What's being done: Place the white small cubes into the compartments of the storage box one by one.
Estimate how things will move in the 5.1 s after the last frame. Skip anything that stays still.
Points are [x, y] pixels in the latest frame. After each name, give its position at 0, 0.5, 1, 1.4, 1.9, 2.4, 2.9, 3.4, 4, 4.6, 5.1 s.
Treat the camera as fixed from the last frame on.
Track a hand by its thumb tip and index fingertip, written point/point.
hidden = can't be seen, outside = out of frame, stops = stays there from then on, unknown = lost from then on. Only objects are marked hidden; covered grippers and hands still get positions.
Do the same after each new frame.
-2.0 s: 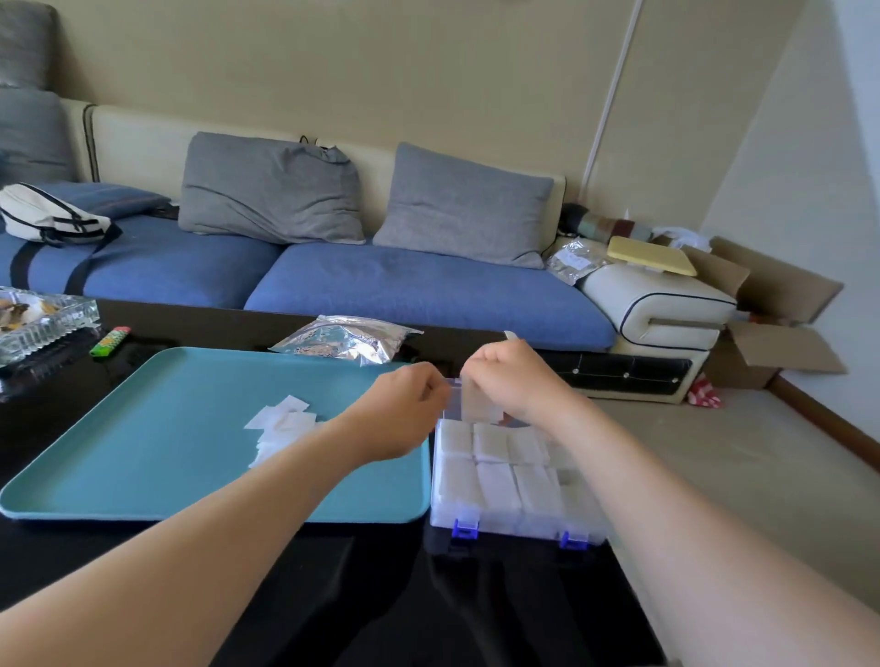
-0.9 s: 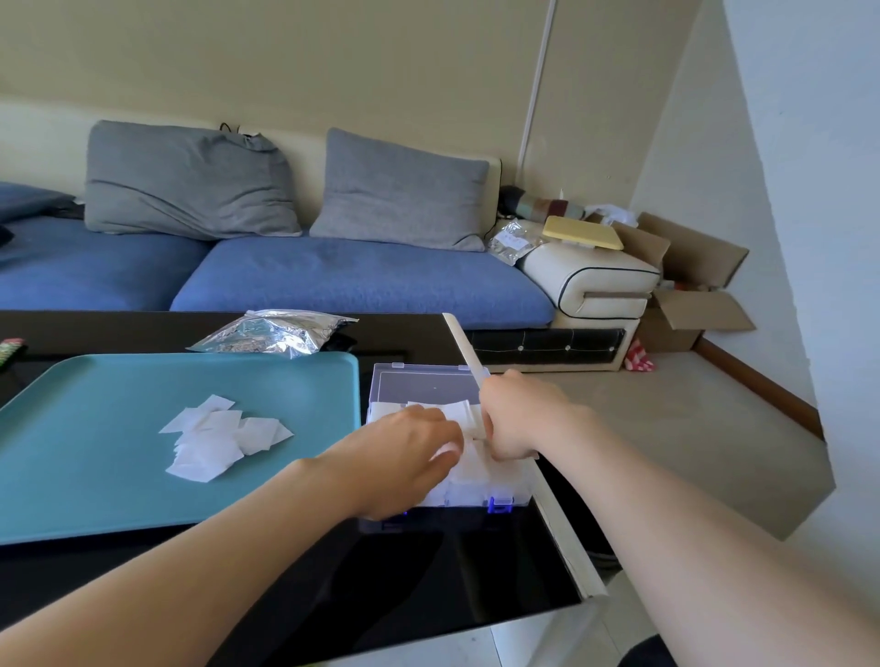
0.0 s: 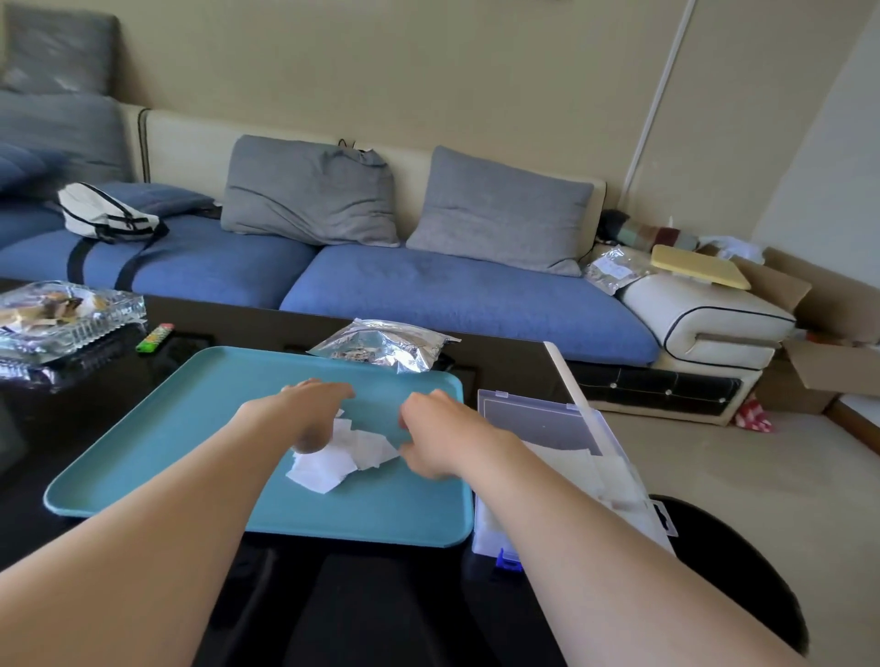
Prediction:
stack of white square pads: [360, 446] [355, 428] [392, 391] [399, 370] [392, 368] [396, 373] [396, 378] [390, 374] [383, 367] [384, 371] [415, 371]
left hand: [300, 419]/[342, 399] [332, 439]/[348, 424] [366, 377]/[376, 389] [387, 354]/[409, 373] [370, 378]/[395, 387] [371, 378]/[398, 393] [395, 379]/[422, 393] [411, 369]/[428, 370] [421, 376]/[431, 375] [427, 370]/[430, 374] [432, 412]/[460, 401]
right hand: [418, 449]/[416, 431] [388, 449]/[364, 430] [409, 411]/[398, 405] [403, 383]/[414, 358] [407, 389]/[418, 357] [452, 353]/[434, 356] [405, 359]/[398, 340] [379, 403]/[368, 347] [382, 400]/[375, 331] [377, 406]/[391, 371] [415, 371]/[406, 370]

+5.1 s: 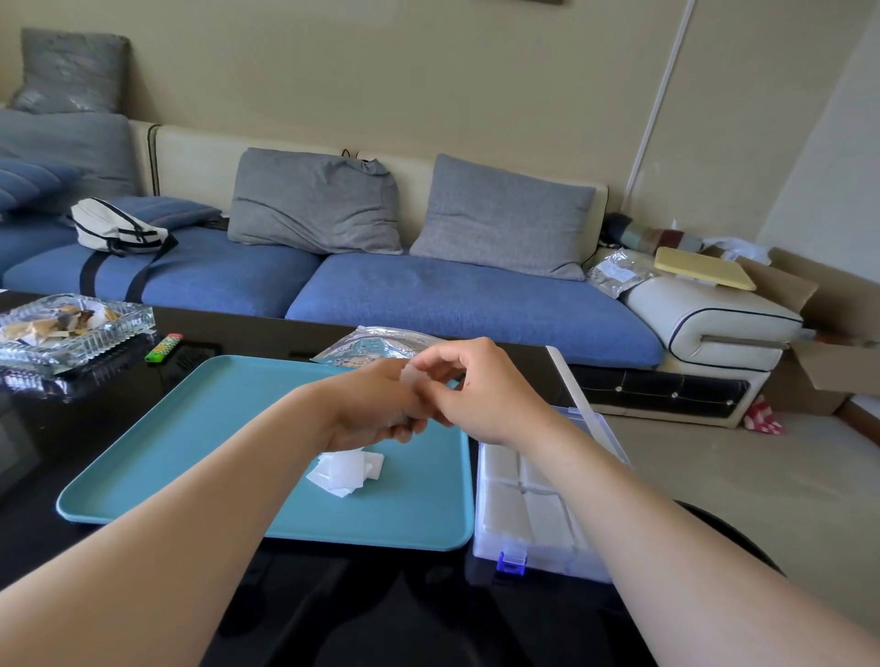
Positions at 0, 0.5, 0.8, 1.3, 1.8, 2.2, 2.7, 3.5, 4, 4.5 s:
stack of white square pads: [413, 377] [477, 389] [517, 406] [572, 425] [636, 525] [641, 539] [595, 538] hidden hidden hidden
stack of white square pads: [341, 469] [341, 469] [341, 469] [341, 469] [341, 469] [341, 469] [341, 469] [341, 469] [329, 477] [322, 466]
left hand: [432, 417]/[459, 405] [481, 344]/[512, 409] [512, 360]/[541, 423] [553, 385]/[569, 446] [595, 540]/[596, 518] [594, 539]/[595, 520] [398, 432]/[405, 432] [290, 455]/[295, 448] [300, 467]/[307, 459] [294, 447]/[301, 449]
right hand: [414, 376]/[405, 376] [499, 372]/[483, 366] [497, 432]/[513, 423] [586, 412]/[573, 405] [655, 500]/[627, 508] [642, 531]/[636, 517] [512, 442]/[497, 448] [361, 465]/[365, 455] [357, 470]/[353, 461] [339, 507]/[338, 451]

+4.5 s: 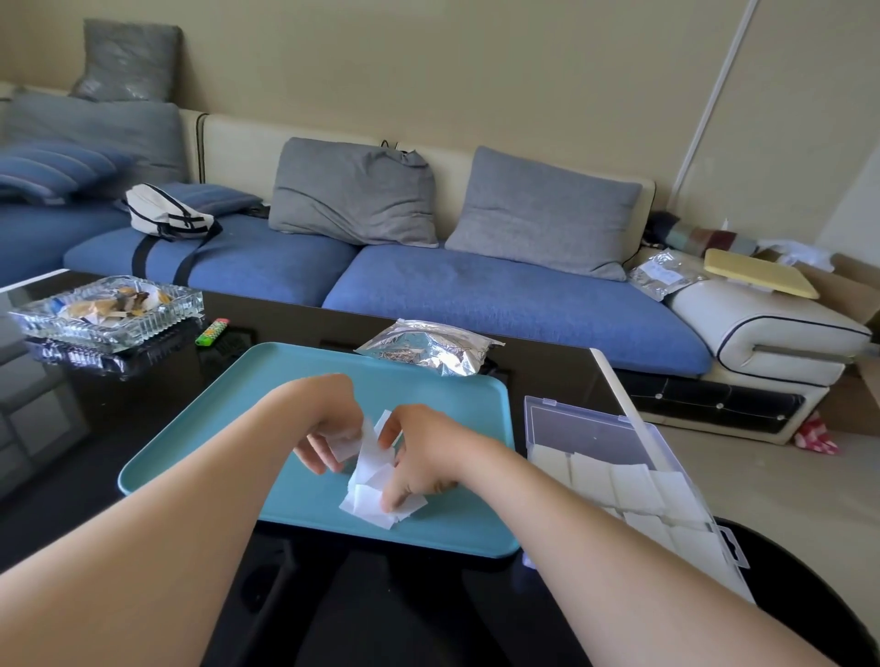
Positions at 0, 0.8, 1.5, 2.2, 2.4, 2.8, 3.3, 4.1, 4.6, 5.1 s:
stack of white square pads: [369, 461] [457, 371] [455, 372] [444, 395] [450, 377] [451, 391] [450, 396] [409, 382] [396, 376] [386, 369]
white square pad: hidden [403, 479] [403, 479] [403, 479] [403, 479] [403, 479] [403, 479] [403, 479] [393, 477] [429, 405]
left hand: [340, 439]/[347, 441] [430, 361]/[459, 368] [434, 344]/[450, 357] [454, 338]/[453, 361] [450, 369]/[457, 375] [488, 333]/[505, 372] [480, 388]/[493, 396] [434, 370]/[430, 390] [427, 379]/[414, 382] [408, 349]/[416, 371]
right hand: [387, 504]/[384, 446] [461, 390]/[470, 363] [468, 355]/[466, 355] [443, 383]/[445, 381] [478, 345]/[472, 347] [463, 357]/[458, 351] [431, 423]/[432, 358] [451, 420]/[446, 395] [408, 489]/[425, 478] [424, 434]/[425, 425]

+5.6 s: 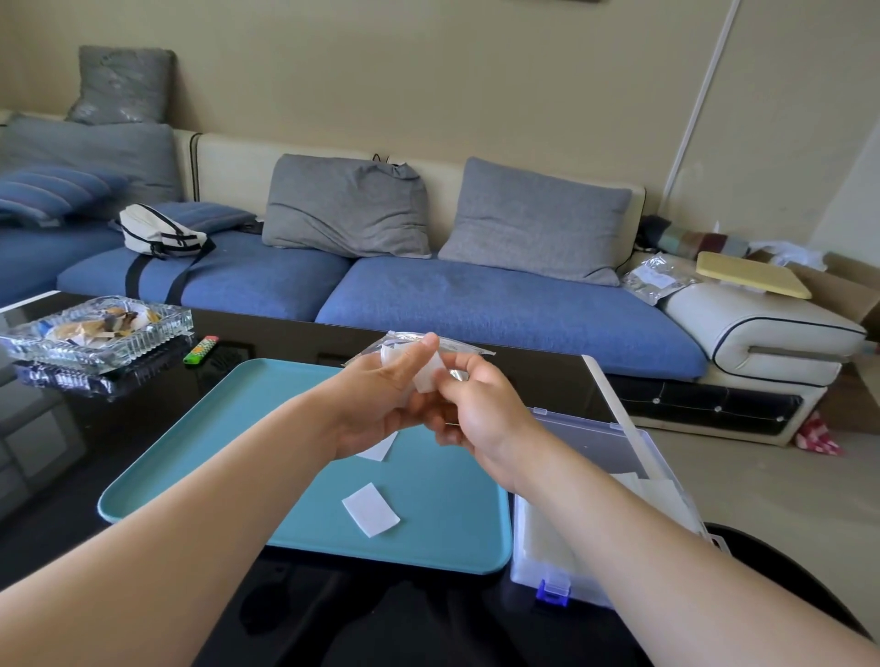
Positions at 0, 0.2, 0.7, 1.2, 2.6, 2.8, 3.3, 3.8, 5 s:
stack of white square pads: [407, 364] [404, 357] [411, 391] [410, 405] [346, 402] [346, 404] [355, 387] [404, 376] [414, 376]
white square pad: [370, 510] [370, 510] [370, 510] [370, 510] [372, 433] [364, 441] [403, 377] [420, 359] hidden
white square pad: [378, 447] [378, 447] hidden hidden [366, 452] [370, 466] [405, 391] [420, 369] hidden
left hand: [437, 339]/[457, 389] [437, 367]/[440, 396] [446, 403]/[448, 412] [432, 407]/[439, 416] [370, 365]/[368, 375] [374, 358]/[372, 380] [359, 327]/[375, 367] [405, 315]/[458, 377] [398, 310]/[430, 346]
right hand: [437, 374]/[427, 362] [403, 387]/[421, 356] [400, 426]/[399, 351] [393, 418]/[387, 375] [374, 451]/[390, 437] [366, 463]/[385, 454] [395, 383]/[411, 373] [415, 369]/[418, 369] [414, 369]/[418, 357]

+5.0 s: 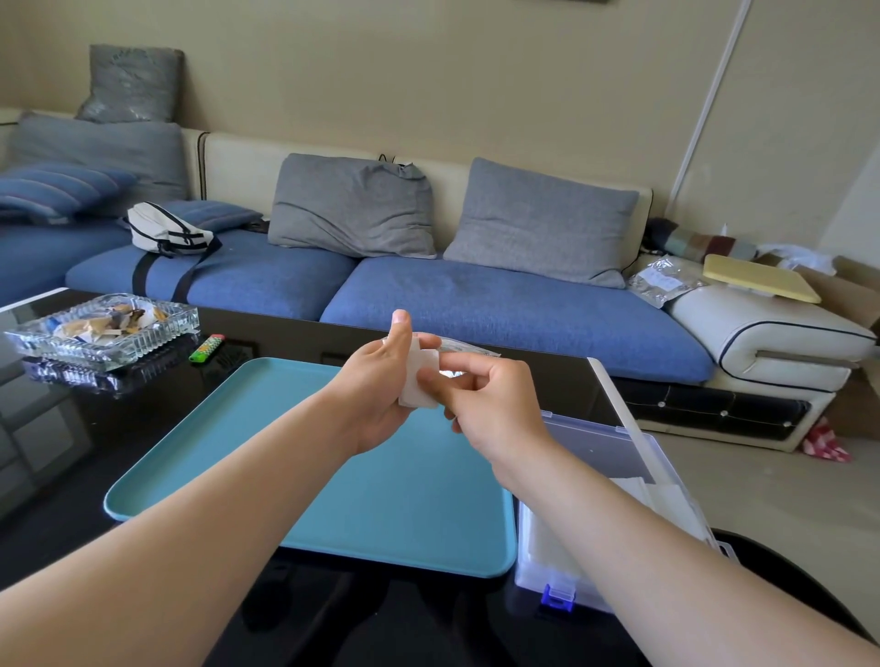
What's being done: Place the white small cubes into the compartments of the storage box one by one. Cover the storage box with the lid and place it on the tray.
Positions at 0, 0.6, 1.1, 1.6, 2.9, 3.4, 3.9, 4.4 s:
stack of white square pads: [419, 377] [423, 367] [439, 398] [529, 450] [696, 554] [691, 575] stops
left hand: [404, 311]/[436, 348] [399, 308]/[446, 361] [468, 363]/[473, 394] [573, 427]/[578, 468] [598, 498]/[588, 518] [615, 549]/[600, 538] [580, 479]/[575, 479] [515, 466]/[526, 463]
right hand: [420, 370]/[424, 358] [428, 364]/[436, 361] [417, 443]/[438, 354] [556, 461]/[538, 437] [704, 540]/[687, 538] [701, 569]/[696, 549] [700, 565]/[703, 538] [689, 470]/[686, 466]

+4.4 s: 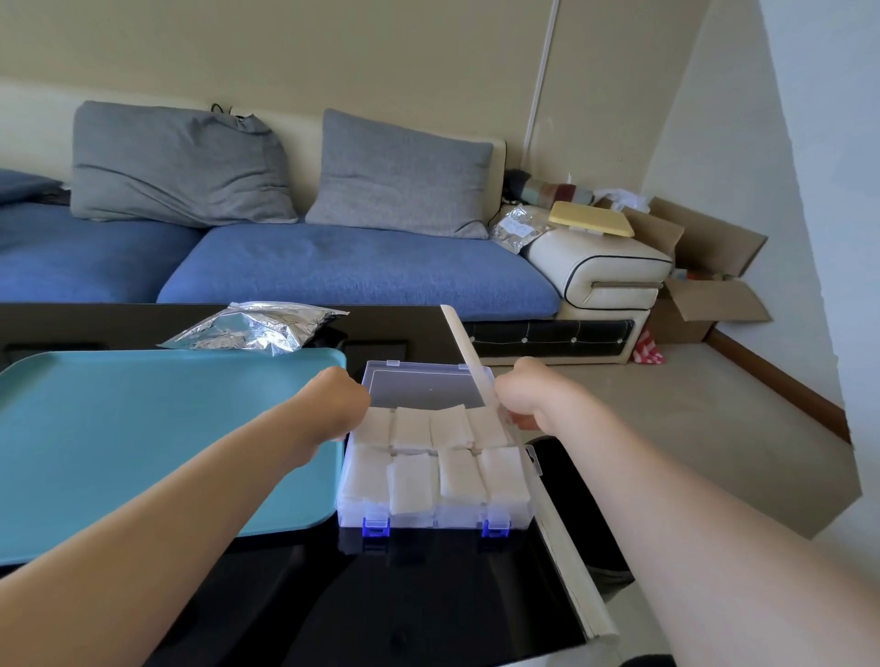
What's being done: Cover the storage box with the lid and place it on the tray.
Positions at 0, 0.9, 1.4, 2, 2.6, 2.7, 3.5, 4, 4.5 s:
clear plastic storage box with blue latches: [433, 457] [436, 471] [437, 471] [436, 472] [429, 466] [429, 465] [439, 464] [436, 457] [356, 395]
left hand: [352, 417]/[360, 412] [427, 411]/[411, 413] [427, 519]/[428, 424] [397, 535]/[380, 491] [422, 518]/[396, 471] [415, 511]/[394, 472] [402, 513]/[396, 475] [382, 424]/[371, 426] [305, 348]/[291, 345]
right hand: [503, 388]/[503, 386] [464, 384]/[475, 414] [477, 495]/[453, 423] [500, 522]/[467, 452] [472, 530]/[458, 432] [483, 522]/[462, 428] [497, 502]/[481, 428] [487, 433]/[503, 401] [403, 362]/[431, 346]

